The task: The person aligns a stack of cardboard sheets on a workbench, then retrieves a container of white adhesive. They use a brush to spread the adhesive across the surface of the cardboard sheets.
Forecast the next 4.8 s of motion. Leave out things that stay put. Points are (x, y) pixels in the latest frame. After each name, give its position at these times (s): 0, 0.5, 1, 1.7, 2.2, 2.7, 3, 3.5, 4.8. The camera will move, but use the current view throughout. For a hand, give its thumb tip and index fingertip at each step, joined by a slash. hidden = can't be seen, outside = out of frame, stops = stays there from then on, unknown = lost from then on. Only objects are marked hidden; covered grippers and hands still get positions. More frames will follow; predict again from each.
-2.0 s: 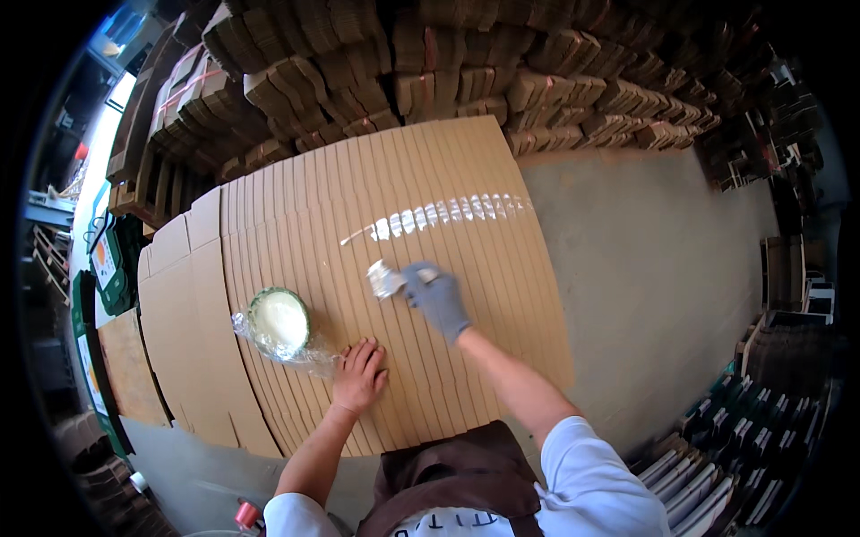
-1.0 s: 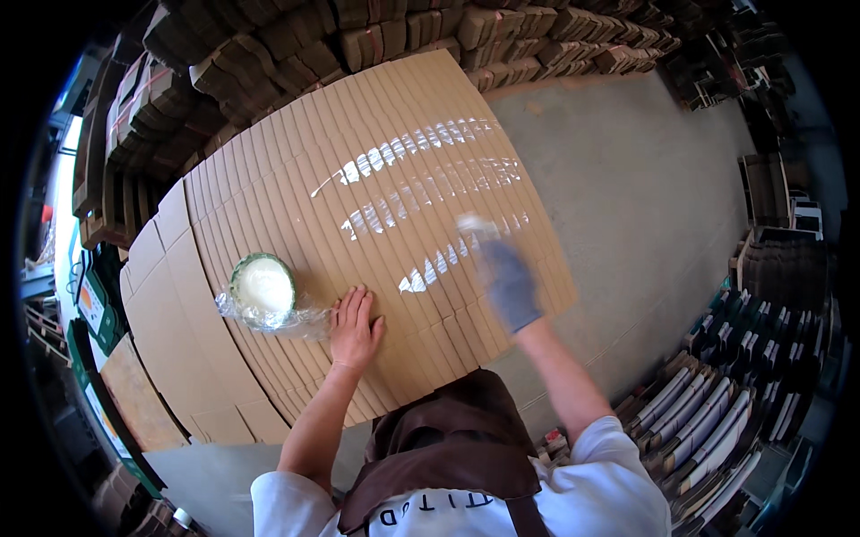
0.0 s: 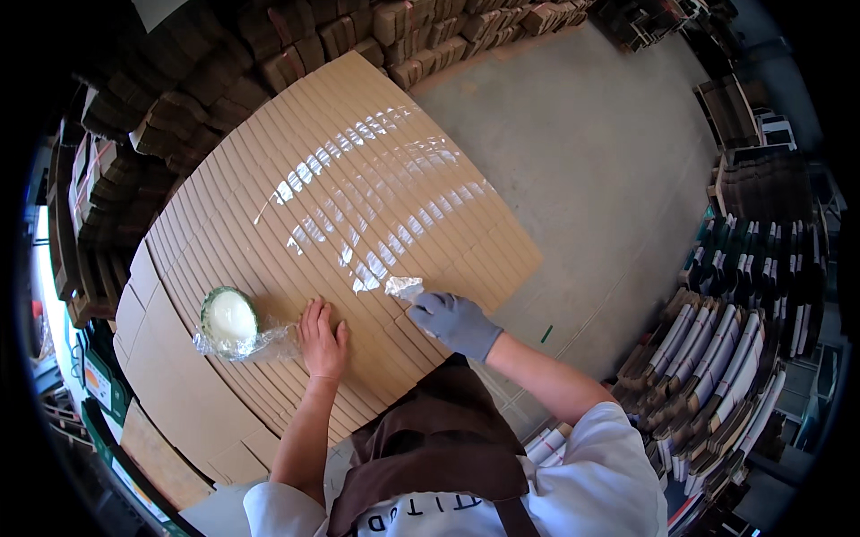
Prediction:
small glue brush: (407, 289) (480, 222) (424, 185) (346, 130) (314, 159) (411, 83) (384, 106) (450, 110) (471, 190)
left hand: (342, 324)/(328, 304) (341, 325)/(328, 305) (345, 334)/(330, 314) stops
right hand: (441, 288)/(439, 283) (493, 237)/(493, 239) (439, 212)/(434, 214) (357, 152)/(354, 146) (332, 158)/(327, 154) (409, 90)/(414, 96) (393, 120)/(395, 119) (448, 119)/(449, 116) (492, 190)/(492, 186)

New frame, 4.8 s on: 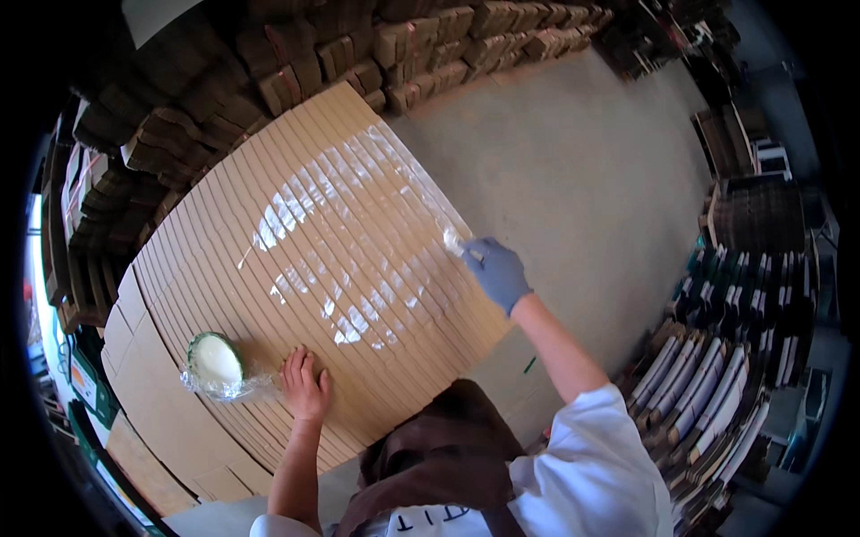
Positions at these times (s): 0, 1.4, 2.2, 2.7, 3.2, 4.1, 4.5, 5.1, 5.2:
small glue brush: (457, 243) (402, 299) (341, 250) (423, 158) (351, 291) (421, 323) (470, 287) (481, 273) (482, 272)
right hand: (478, 245)/(479, 239) (430, 302)/(429, 297) (362, 225)/(365, 225) (418, 171)/(422, 173) (376, 317)/(368, 308) (432, 346)/(433, 339) (470, 309)/(470, 301) (489, 290)/(491, 282) (495, 290)/(494, 280)

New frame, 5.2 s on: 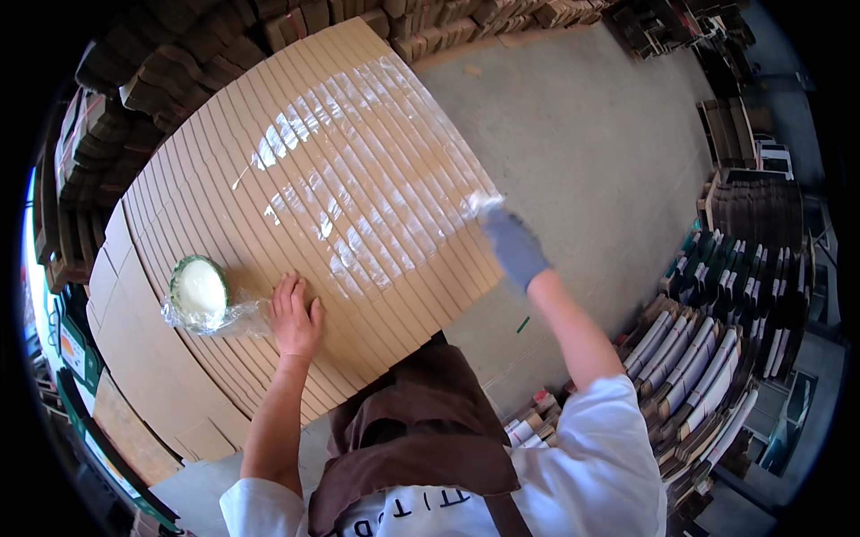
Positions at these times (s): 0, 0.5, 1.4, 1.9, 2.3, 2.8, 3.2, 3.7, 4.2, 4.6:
small glue brush: (485, 205) (455, 224) (389, 173) (462, 182) (368, 282) (348, 296) (364, 221) (313, 235) (312, 133) (359, 94)
left hand: (314, 302)/(301, 280) (312, 303)/(299, 282) (314, 307)/(302, 286) (314, 297)/(302, 276) (309, 315)/(299, 294) (315, 312)/(305, 292) (313, 320)/(303, 299) (315, 320)/(304, 299) (308, 288)/(296, 274) (293, 266)/(278, 253)
right hand: (498, 224)/(496, 214) (460, 243)/(462, 238) (421, 165)/(420, 159) (477, 190)/(477, 186) (391, 307)/(386, 295) (376, 306)/(373, 296) (373, 249)/(369, 243) (339, 235)/(334, 226) (315, 154)/(313, 152) (363, 108)/(364, 109)

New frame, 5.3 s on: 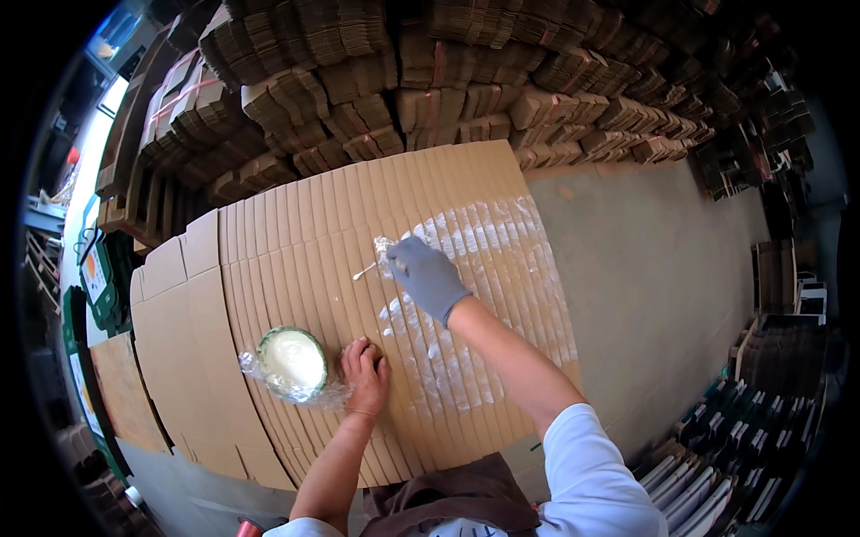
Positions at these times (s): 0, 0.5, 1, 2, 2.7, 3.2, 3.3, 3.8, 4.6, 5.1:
small glue brush: (387, 250) (434, 228) (441, 228) (512, 210) (495, 230) (399, 253) (350, 286) (335, 260) (363, 236) (409, 222)
left hand: (382, 362)/(373, 347) (381, 363)/(372, 348) (380, 364)/(371, 348) (375, 365)/(365, 350) (387, 360)/(375, 342) (383, 392)/(370, 364) stops
right hand: (405, 253)/(403, 248) (449, 221)/(445, 222) (474, 218)/(471, 219) (539, 209)/(536, 210) (483, 257)/(478, 246) (406, 285)/(401, 269) (372, 310)/(364, 294) (344, 290)/(343, 280) (368, 265)/(360, 251) (401, 249)/(400, 242)

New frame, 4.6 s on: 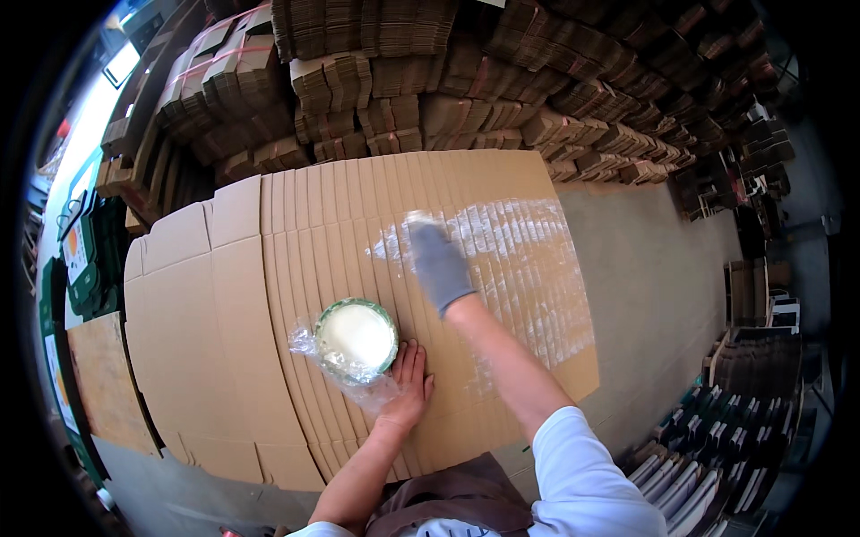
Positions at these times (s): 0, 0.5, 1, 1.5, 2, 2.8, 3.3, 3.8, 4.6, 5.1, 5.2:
small glue brush: (419, 220) (462, 212) (467, 232) (434, 282) (514, 244) (512, 226) (572, 232) (580, 270) (560, 318) (550, 344) (582, 329)
left hand: (428, 380)/(418, 351) (428, 380)/(418, 350) (429, 378)/(419, 349) (424, 376)/(413, 350) (416, 378)/(409, 350) (404, 384)/(393, 357) (403, 384)/(393, 357) (402, 383)/(394, 355) (400, 376)/(394, 350) stops
right hand: (422, 248)/(414, 234) (453, 236)/(450, 229) (459, 263)/(456, 256) (449, 302)/(446, 293) (498, 270)/(496, 264) (515, 244)/(510, 242) (565, 239)/(562, 241) (571, 281)/(568, 279) (571, 333)/(566, 335) (567, 356)/(565, 352) (579, 348)/(577, 345)

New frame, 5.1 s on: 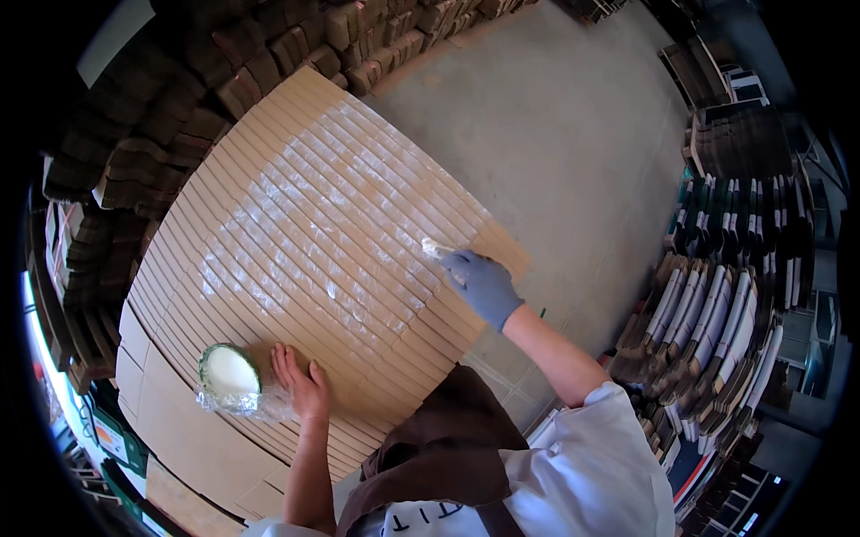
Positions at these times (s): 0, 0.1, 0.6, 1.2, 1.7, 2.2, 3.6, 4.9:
small glue brush: (438, 250) (469, 212) (419, 192) (405, 142) (353, 144) (332, 123) (333, 124) (308, 143)
right hand: (465, 252)/(463, 248) (474, 236)/(474, 232) (437, 199)/(439, 193) (404, 159)/(404, 155) (351, 163)/(355, 164) (331, 139)/(330, 139) (343, 107)/(340, 113) (303, 163)/(307, 162)

